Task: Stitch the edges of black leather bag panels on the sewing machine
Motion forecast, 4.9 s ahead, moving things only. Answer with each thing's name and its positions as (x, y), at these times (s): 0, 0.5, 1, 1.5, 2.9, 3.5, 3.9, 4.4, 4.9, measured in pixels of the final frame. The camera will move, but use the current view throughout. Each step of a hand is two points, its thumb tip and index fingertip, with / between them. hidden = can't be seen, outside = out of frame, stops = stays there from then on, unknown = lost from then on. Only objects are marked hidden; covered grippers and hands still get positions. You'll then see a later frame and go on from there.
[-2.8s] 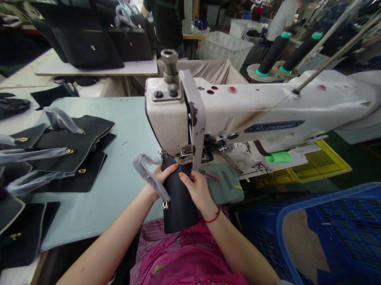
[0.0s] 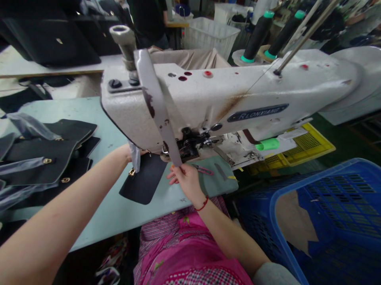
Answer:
black leather panel with wrapped handle: hidden hidden (154, 167) (161, 170) (162, 168) (163, 170) (165, 170) (164, 167) (161, 163)
right hand: (173, 165)/(169, 173) (173, 189)/(173, 193) (173, 189)/(174, 194) (176, 172)/(179, 183) (177, 169)/(178, 177) (183, 161)/(188, 165) (183, 161)/(188, 166) (183, 160)/(186, 164) (180, 163)/(179, 171)

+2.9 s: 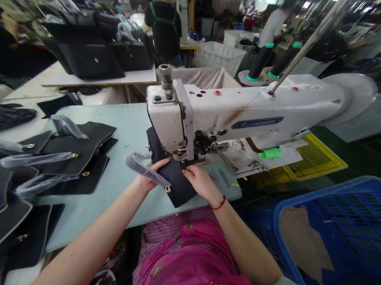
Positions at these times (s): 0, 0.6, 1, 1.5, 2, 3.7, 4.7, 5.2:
black leather panel with wrapped handle: (171, 169) (172, 171) (174, 170) (172, 168) (170, 164) (167, 165) (167, 167) (166, 161)
left hand: (170, 162)/(172, 158) (175, 167)/(175, 161) (176, 168)/(177, 162) (176, 166)/(174, 161) (174, 157)/(173, 153) unknown
right hand: (184, 170)/(184, 178) (190, 163)/(194, 168) (190, 163)/(194, 168) (190, 162)/(193, 167) (187, 165)/(186, 173) (184, 182)/(184, 191) (186, 177)/(185, 190) (190, 180)/(187, 191)

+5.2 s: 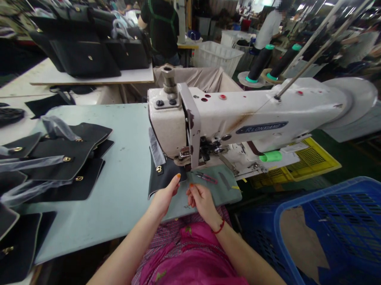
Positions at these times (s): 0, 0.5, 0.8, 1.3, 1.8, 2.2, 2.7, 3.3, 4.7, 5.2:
black leather panel with wrapped handle: (165, 165) (160, 160) (156, 157) (151, 158) (149, 169) (148, 179) (147, 180) (143, 189) (143, 187) (142, 184)
right hand: (191, 184)/(187, 195) (188, 193)/(187, 203) (189, 192)/(187, 202) (189, 192)/(187, 202) (190, 191)/(190, 202) (179, 171)/(181, 183) (176, 171)/(182, 182) (183, 172)/(190, 184) (185, 182)/(185, 196) (182, 170)/(182, 184)

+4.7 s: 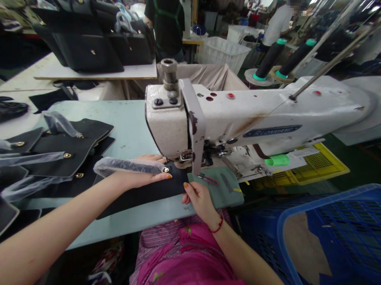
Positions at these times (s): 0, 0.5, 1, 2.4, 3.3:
black leather panel with wrapped handle: (142, 188) (141, 185) (144, 176) (135, 176) (133, 176)
right hand: (185, 184)/(185, 199) (182, 172)/(182, 186) (180, 165)/(178, 178) (184, 196)/(187, 206) (184, 197)/(189, 206)

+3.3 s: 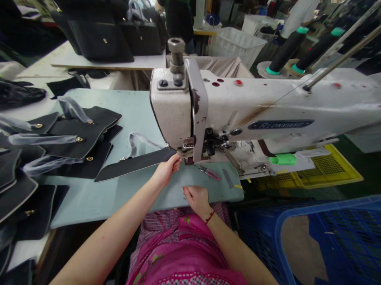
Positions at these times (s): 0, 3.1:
black leather panel with wrapped handle: (138, 162) (188, 204)
left hand: (180, 155)/(178, 163) (179, 156)/(175, 152)
right hand: (185, 188)/(189, 197) (182, 171)/(189, 180)

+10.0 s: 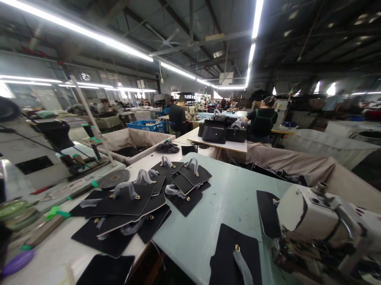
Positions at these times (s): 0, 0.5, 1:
black leather panel with wrapped handle: (236, 261) (236, 261) (234, 280)

